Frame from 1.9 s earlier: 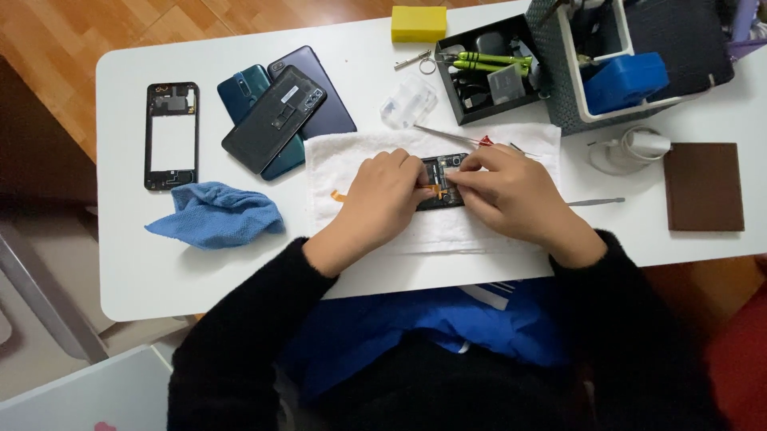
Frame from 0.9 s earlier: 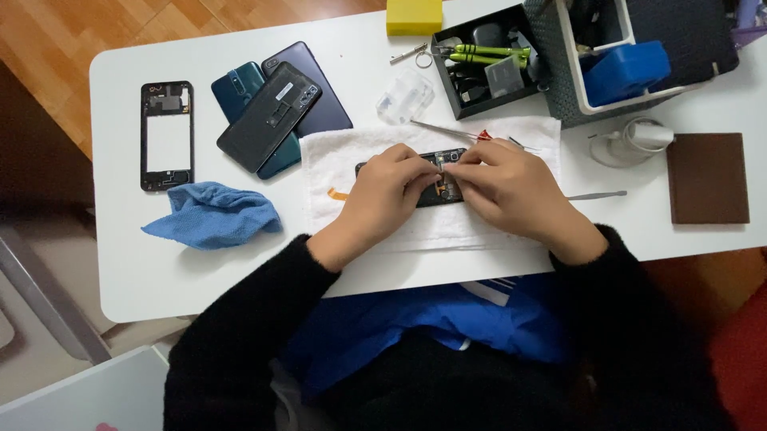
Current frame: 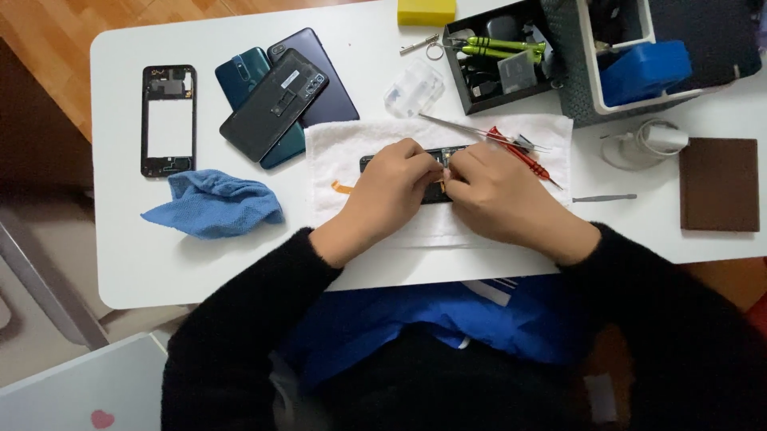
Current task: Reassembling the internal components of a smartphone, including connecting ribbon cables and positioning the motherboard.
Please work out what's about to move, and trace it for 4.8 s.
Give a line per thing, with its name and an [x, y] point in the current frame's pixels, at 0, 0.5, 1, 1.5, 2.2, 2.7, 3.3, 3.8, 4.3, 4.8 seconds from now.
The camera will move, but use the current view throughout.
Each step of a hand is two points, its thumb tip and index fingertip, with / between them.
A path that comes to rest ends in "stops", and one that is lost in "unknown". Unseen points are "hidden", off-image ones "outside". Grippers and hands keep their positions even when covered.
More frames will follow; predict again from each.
left hand: [427, 173]/[435, 171] [424, 187]/[438, 178] stops
right hand: [455, 183]/[457, 188] [465, 193]/[456, 186] [466, 189]/[453, 178] [464, 189]/[458, 183] [481, 174]/[455, 163] [470, 192]/[451, 182] [471, 192]/[458, 189] [485, 189]/[459, 175] [476, 198]/[451, 190] [471, 194]/[459, 194]

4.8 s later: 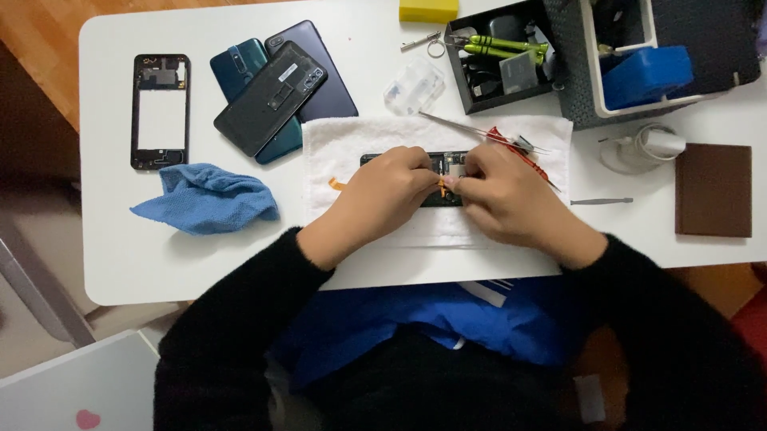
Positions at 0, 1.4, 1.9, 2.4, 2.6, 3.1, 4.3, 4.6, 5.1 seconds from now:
right hand: [469, 195]/[457, 194] [475, 185]/[451, 180] [474, 191]/[452, 185] [481, 181]/[456, 173] [482, 181]/[458, 173] [477, 184]/[456, 174] [473, 178]/[454, 180] [470, 180]/[447, 179] [468, 188]/[445, 180]

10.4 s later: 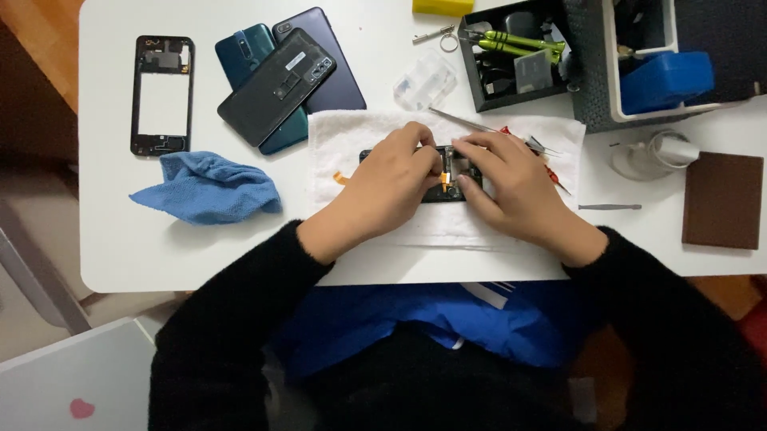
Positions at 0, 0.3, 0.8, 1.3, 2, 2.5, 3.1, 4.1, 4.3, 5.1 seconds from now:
right hand: [463, 177]/[454, 147] [462, 176]/[451, 135] [472, 167]/[455, 135] [473, 165]/[453, 141] [460, 177]/[458, 183] [474, 165]/[463, 176] [476, 172]/[459, 176] [450, 165]/[436, 139] [450, 160]/[441, 136] [451, 152]/[446, 142]

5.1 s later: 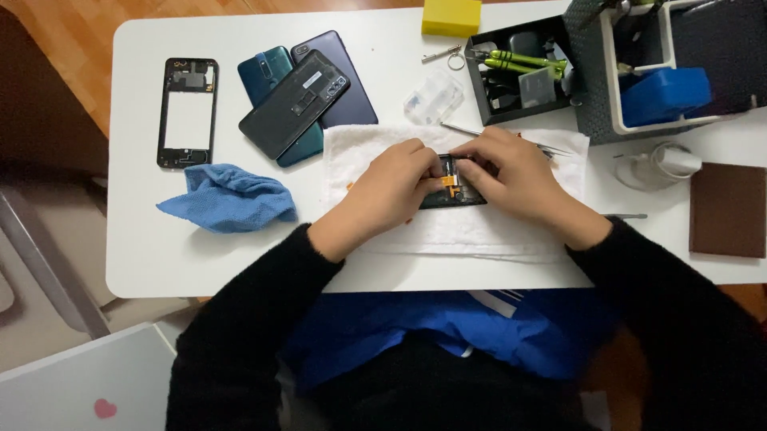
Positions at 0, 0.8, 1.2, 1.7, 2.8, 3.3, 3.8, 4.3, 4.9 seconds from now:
orange ribbon cable: [447, 181] [447, 182] [442, 182] [422, 188] [411, 195] [409, 197] [409, 198] [399, 197] [389, 197]
left hand: [438, 181]/[434, 174] [440, 183]/[436, 175] [428, 191]/[433, 176] [387, 189]/[391, 187] [382, 187]/[384, 174] stops
right hand: [460, 162]/[455, 153] [459, 177]/[457, 157] [457, 177]/[458, 155] [456, 176]/[453, 152] [405, 214]/[399, 205] [406, 213]/[398, 206] [404, 214]/[391, 208] [400, 205]/[387, 204] [395, 216]/[394, 214]

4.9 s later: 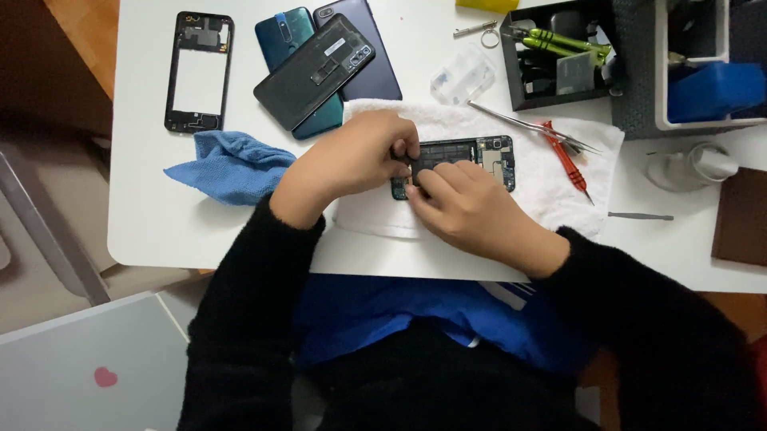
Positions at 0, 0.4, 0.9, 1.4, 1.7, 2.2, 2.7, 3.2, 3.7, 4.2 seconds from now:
orange ribbon cable: [410, 180] [409, 178] [413, 183] [411, 180] [413, 180] [422, 187] [417, 185] [421, 197] [420, 196] [419, 189]
left hand: [402, 170]/[408, 156] [402, 173]/[409, 156] [404, 174]/[410, 160] [402, 171]/[409, 158] [402, 172]/[410, 159] [403, 173]/[408, 159] [404, 173]/[410, 159] [404, 173]/[409, 159] [400, 193]/[409, 162] [405, 190]/[411, 158]
right hand: [415, 200]/[415, 198] [414, 209]/[426, 208] [420, 197]/[417, 197] [415, 192]/[410, 191] [414, 192]/[411, 187] [417, 189]/[415, 184] [416, 193]/[413, 191] [425, 185]/[410, 190] [432, 181]/[408, 188] [427, 181]/[417, 179]

